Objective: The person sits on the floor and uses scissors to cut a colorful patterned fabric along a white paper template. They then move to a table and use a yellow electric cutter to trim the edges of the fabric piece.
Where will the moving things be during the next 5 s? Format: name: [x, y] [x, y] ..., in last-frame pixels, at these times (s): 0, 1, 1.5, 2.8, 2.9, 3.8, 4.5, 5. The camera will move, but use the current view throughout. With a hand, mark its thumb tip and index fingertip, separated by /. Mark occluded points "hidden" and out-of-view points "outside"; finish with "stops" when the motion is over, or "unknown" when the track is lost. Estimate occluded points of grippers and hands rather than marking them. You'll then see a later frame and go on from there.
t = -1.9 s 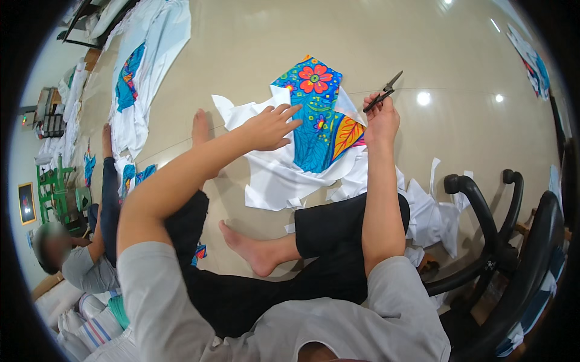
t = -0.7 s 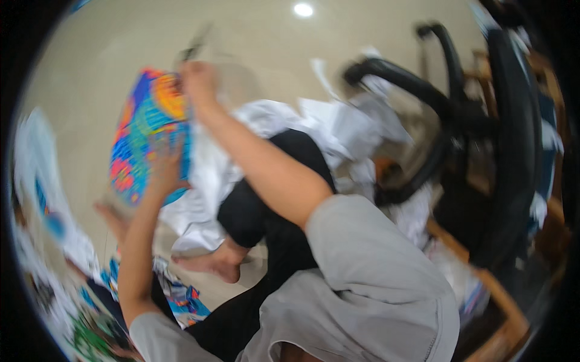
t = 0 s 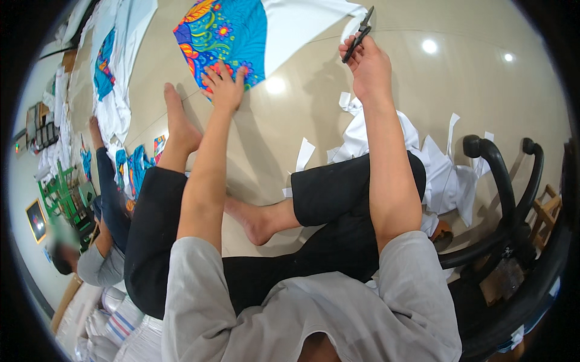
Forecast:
black scissors: [361, 34] [285, 186] [275, 173] [278, 156] [278, 154] [286, 156] [278, 159] [280, 155]
blue floral fabric piece: [222, 41] [235, 75] [239, 88] [247, 95] [246, 94] [210, 110] [210, 110] [216, 85]
white fabric offcut: [299, 23] [300, 63] [293, 57] stops
left hand: [243, 68]/[217, 61] [271, 134]/[250, 110] [264, 124]/[263, 121] [263, 125]/[261, 122] [262, 125]/[261, 122] [199, 134]/[204, 126] [144, 245]/[142, 235] [252, 121]/[247, 109]
right hand: [361, 38]/[350, 39] [280, 183]/[288, 199] [275, 171]/[279, 191] [271, 155]/[282, 176] [271, 154]/[281, 175] [279, 151]/[282, 169] [269, 152]/[276, 174] [272, 155]/[281, 175]

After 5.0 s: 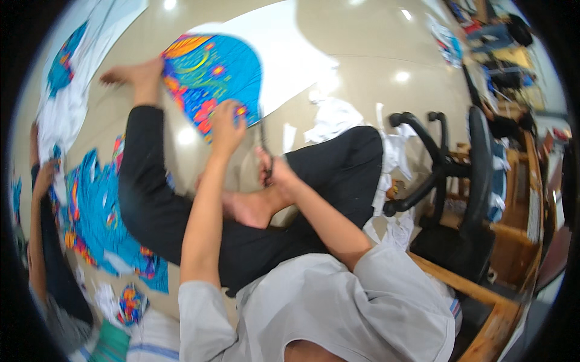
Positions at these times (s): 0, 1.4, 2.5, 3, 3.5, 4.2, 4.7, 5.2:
black scissors: [264, 147] [267, 145] [265, 136] [263, 134] [262, 123] [270, 110] [272, 101] [274, 92]
blue floral fabric piece: [213, 80] [222, 95] [220, 89] [218, 89] [217, 86] stops
left hand: [240, 116]/[238, 105] [253, 124]/[251, 119] [252, 124]/[251, 118] [251, 123]/[249, 117] [246, 122]/[246, 116] stops
right hand: [257, 146]/[263, 168] [263, 146]/[271, 167] [262, 137]/[265, 161] [258, 135]/[262, 160] [257, 120]/[259, 145] [266, 108]/[268, 131] [266, 99]/[276, 121] [268, 93]/[278, 112]

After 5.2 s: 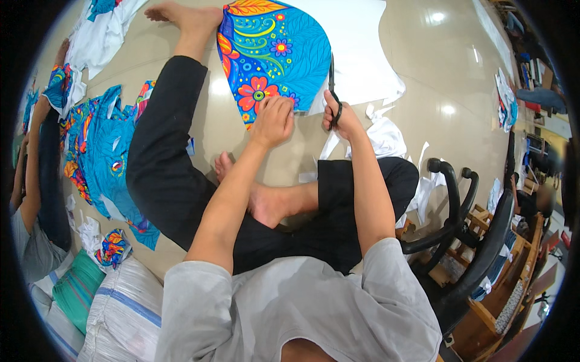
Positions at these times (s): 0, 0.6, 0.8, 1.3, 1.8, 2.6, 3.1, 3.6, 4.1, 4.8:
black scissors: [332, 90] [345, 138] [330, 170] [314, 170] [303, 149] [309, 131] [312, 131] [314, 121] [316, 120] [317, 117]
blue floral fabric piece: [274, 58] [276, 55] [268, 69] [258, 84] [258, 84] [260, 84] [259, 81] [258, 78] [258, 75] [255, 74]
white fabric offcut: [361, 62] [361, 66] [352, 81] [344, 84] [352, 80] stops
left hand: [291, 115]/[292, 106] [286, 115]/[288, 93] [259, 132]/[262, 111] [286, 128]/[284, 119] [283, 121]/[281, 116] [287, 125]/[283, 121] [300, 107]/[283, 78] unknown
right hand: [326, 89]/[328, 111] [359, 132]/[336, 149] [338, 160]/[321, 181] [312, 166]/[301, 188] [302, 144]/[295, 171] [304, 130]/[303, 153] [306, 133]/[306, 156] [312, 120]/[311, 147] [308, 123]/[312, 145] [314, 115]/[318, 139]

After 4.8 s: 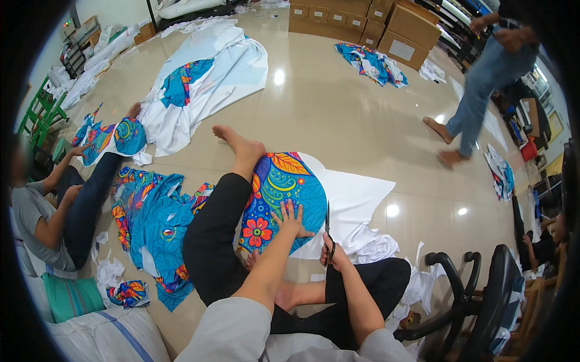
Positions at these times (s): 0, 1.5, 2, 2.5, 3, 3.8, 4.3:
black scissors: [327, 233] [332, 223] [336, 215] [336, 206] [332, 198] [324, 187] [319, 182]
right hand: [324, 232]/[327, 251] [329, 223]/[334, 241] [335, 219]/[342, 234] [335, 208]/[346, 223] [332, 201]/[345, 214] [323, 190]/[338, 202] [316, 184]/[332, 196]

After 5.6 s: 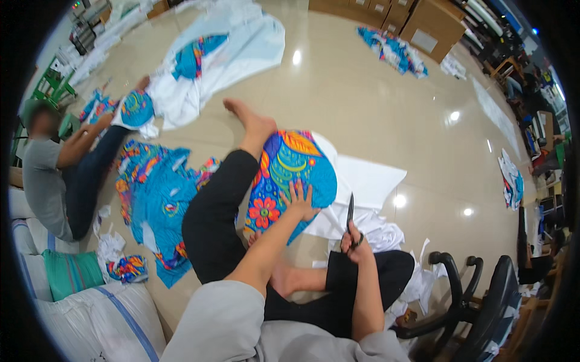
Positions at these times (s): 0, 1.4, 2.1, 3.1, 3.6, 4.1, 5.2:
black scissors: [350, 224] [360, 226] [442, 298] hidden hidden hidden hidden
blue floral fabric piece: [290, 183] hidden hidden hidden [217, 177] stops
left hand: [319, 210]/[309, 184] [202, 217]/[193, 203] [196, 230]/[200, 219] [223, 261]/[206, 242] [326, 191]/[296, 168] [303, 244]/[278, 216] [260, 213]/[264, 223]
right hand: [353, 219]/[351, 237] [352, 221]/[345, 232] [424, 311]/[419, 311] [366, 287]/[368, 285] [449, 253]/[447, 252] [343, 57]/[340, 56] [393, 156]/[395, 160]

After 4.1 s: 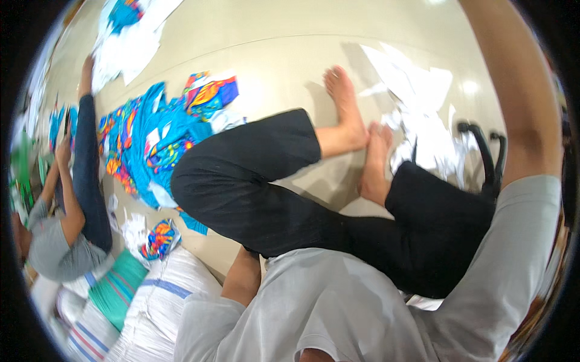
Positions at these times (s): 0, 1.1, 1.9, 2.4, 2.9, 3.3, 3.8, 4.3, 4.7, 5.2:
left hand: [331, 133]/[295, 109] [282, 107]/[289, 118] outside unknown
right hand: outside [410, 25]/[413, 30] [517, 37]/[512, 45] unknown

